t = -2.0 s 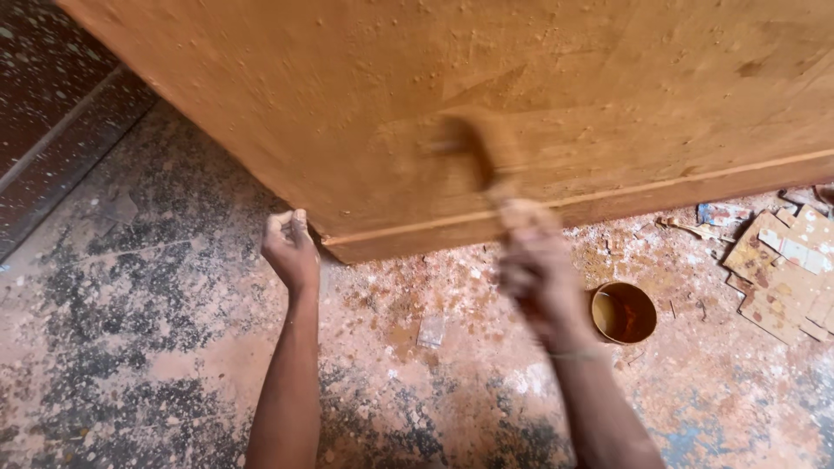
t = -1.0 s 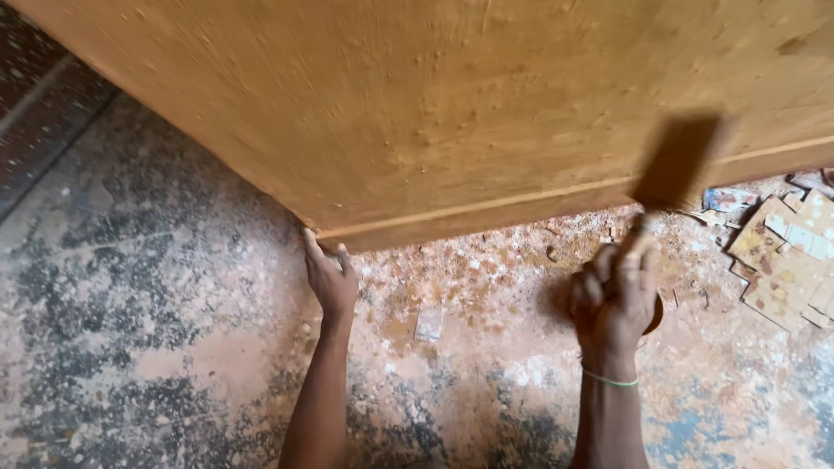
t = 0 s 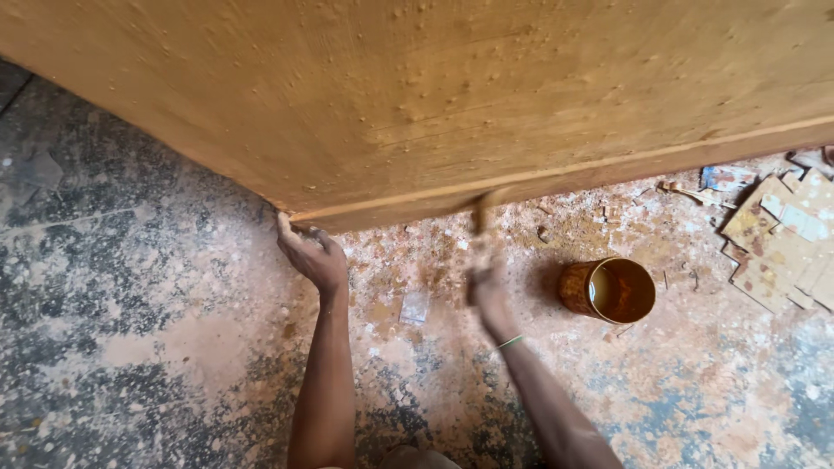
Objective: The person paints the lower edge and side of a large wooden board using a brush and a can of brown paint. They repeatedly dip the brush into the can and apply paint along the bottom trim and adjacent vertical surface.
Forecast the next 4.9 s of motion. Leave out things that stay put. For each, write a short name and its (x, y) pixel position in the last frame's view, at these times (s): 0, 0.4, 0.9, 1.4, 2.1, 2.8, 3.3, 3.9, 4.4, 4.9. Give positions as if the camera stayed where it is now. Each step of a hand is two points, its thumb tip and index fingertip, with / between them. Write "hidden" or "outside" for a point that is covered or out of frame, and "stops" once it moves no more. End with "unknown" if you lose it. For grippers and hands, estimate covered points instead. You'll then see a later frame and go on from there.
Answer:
wide flat paintbrush: (485, 231) (509, 229) (462, 244) (555, 220) (552, 222) (529, 215) (611, 214) (448, 199) (407, 223) (329, 230)
left hand: (313, 233)/(278, 215) (309, 233)/(278, 218) (303, 232)/(287, 217) (336, 239)/(296, 208) (334, 236)/(293, 208) (332, 234)/(290, 209) (333, 234)/(296, 210) (333, 235)/(298, 212) (329, 232)/(299, 207) (320, 232)/(293, 221)
right hand: (476, 267)/(480, 255) (504, 263)/(512, 240) (469, 278)/(471, 266) (544, 246)/(553, 231) (546, 240)/(550, 236) (518, 247)/(518, 238) (581, 236)/(596, 225) (452, 272)/(453, 240) (427, 284)/(426, 243) (356, 276)/(350, 251)

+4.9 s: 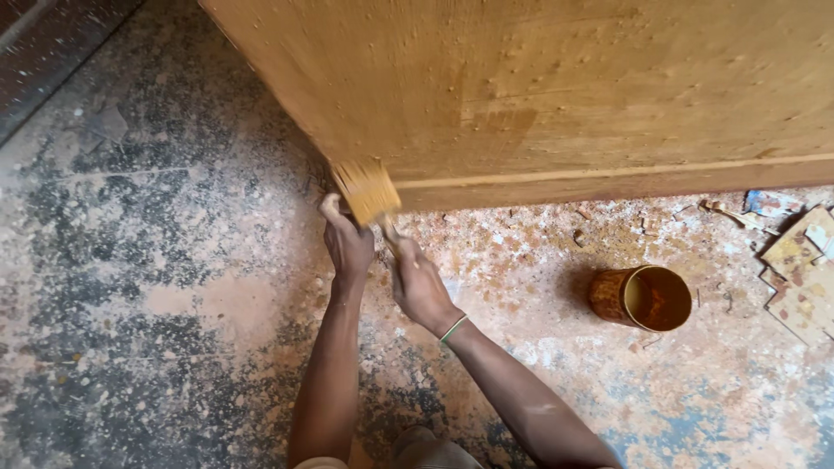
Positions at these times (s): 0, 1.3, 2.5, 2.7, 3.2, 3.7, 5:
wide flat paintbrush: (378, 208) (456, 270) (413, 229) (524, 181) (633, 159) (735, 114) outside
left hand: (361, 213)/(339, 198) (343, 209)/(334, 194) (125, 25)/outside (182, 37)/(139, 9) (233, 43)/(155, 15) (240, 47)/(160, 18) (223, 59)/(152, 52)
right hand: (398, 257)/(395, 232) (474, 279)/(473, 272) (452, 280)/(444, 245) (552, 240)/(541, 210) (598, 229)/(586, 224) (752, 189)/(730, 141) outside

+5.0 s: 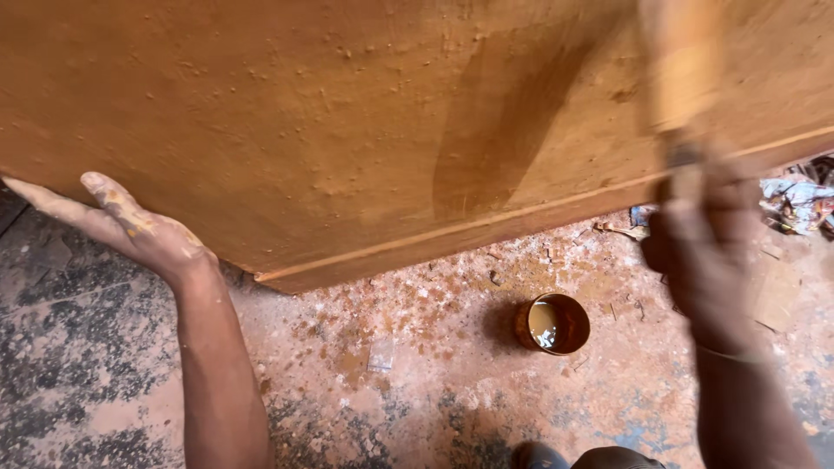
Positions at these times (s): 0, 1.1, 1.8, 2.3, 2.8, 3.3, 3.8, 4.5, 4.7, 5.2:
wide flat paintbrush: (683, 111) (616, 242) (423, 273) (520, 219) (545, 205) (445, 229) (665, 175) (468, 172) (713, 148) (365, 265)
left hand: (97, 194)/(33, 199) (86, 194)/(28, 198) (92, 197)/(36, 184) (106, 206)/(80, 191) (104, 207)/(74, 183) (109, 205)/(73, 187) (115, 204)/(74, 192) (115, 204)/(76, 184) (119, 202)/(76, 193) (113, 203)/(72, 193)
right hand: (655, 212)/(672, 161) (629, 264)/(631, 254) (452, 301)/(446, 295) (499, 266)/(512, 257) (556, 252)/(553, 235) (461, 283)/(460, 275) (661, 209)/(662, 192) (493, 238)/(483, 218) (688, 196)/(696, 175) (412, 308)/(412, 273)

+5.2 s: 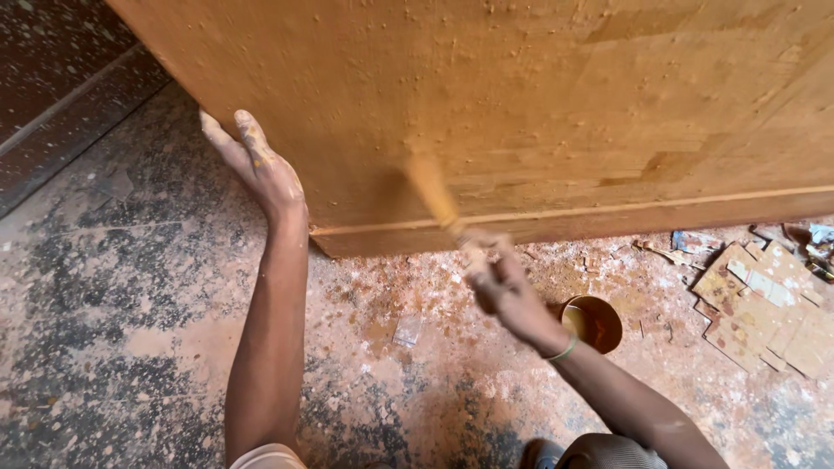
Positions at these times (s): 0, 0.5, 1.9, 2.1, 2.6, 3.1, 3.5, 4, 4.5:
wide flat paintbrush: (446, 215) (739, 196) (628, 226) (650, 222) (570, 232) (466, 247) (633, 224) (488, 265) (539, 194)
right hand: (485, 261)/(488, 230) (704, 233)/(718, 221) (627, 252)/(619, 246) (632, 246)/(627, 246) (573, 261)/(572, 253) (495, 286)/(495, 262) (600, 261)/(620, 243) (503, 301)/(501, 283) (537, 270)/(538, 240)

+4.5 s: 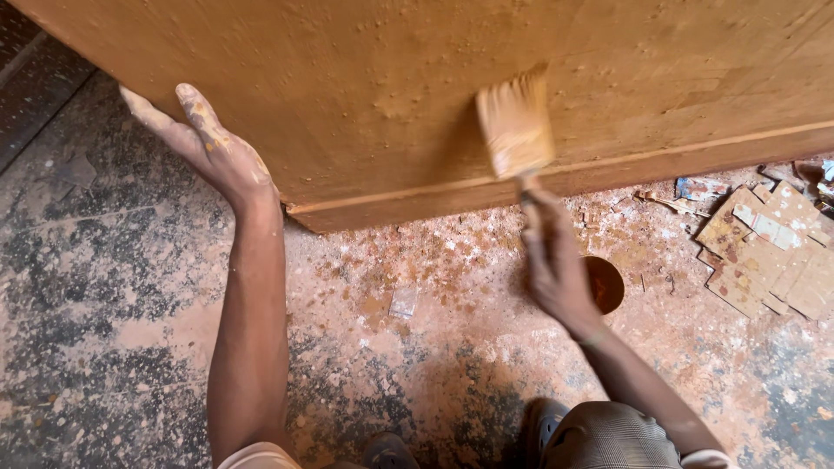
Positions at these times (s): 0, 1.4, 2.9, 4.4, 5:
wide flat paintbrush: (521, 159) (405, 239) (309, 278) (360, 234) (447, 221)
left hand: (184, 97)/(126, 96) (418, 278)/(435, 264) (352, 293)/(343, 283) (378, 277)/(373, 266) (426, 282)/(424, 261)
right hand: (523, 241)/(523, 208) (437, 288)/(429, 274) (520, 228)/(525, 183) (538, 222)/(527, 179) (534, 226)/(525, 181)

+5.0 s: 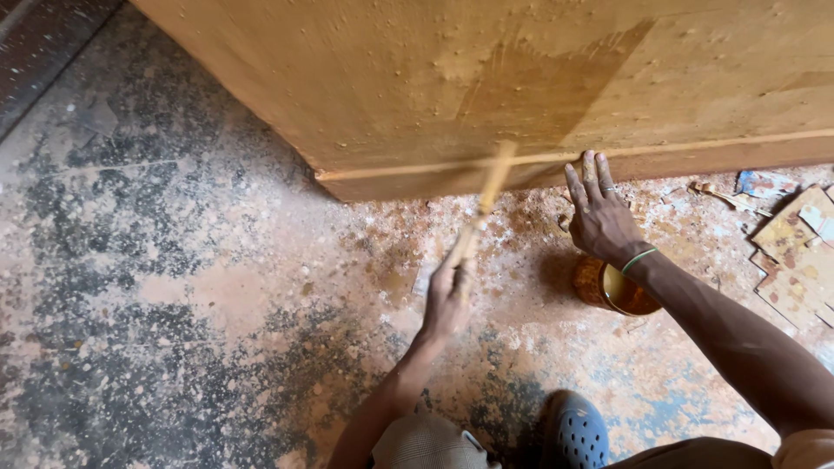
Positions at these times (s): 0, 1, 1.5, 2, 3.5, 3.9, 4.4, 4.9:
wide flat paintbrush: (486, 202) (418, 174) (420, 170) (388, 156) (494, 136) (601, 159) (495, 156) outside
left hand: (457, 266)/(457, 243) (417, 241)/(404, 209) (445, 231)/(432, 204) (394, 232)/(386, 199) (511, 223)/(487, 169) (541, 262)/(535, 203) (467, 53)/outside (440, 81)/outside
right hand: (578, 214)/(575, 164) (571, 217)/(573, 166) (562, 215)/(566, 166) (560, 216)/(564, 167) (541, 209)/(528, 194) (582, 203)/(538, 223) (508, 194)/(489, 220) (805, 170)/(781, 186)

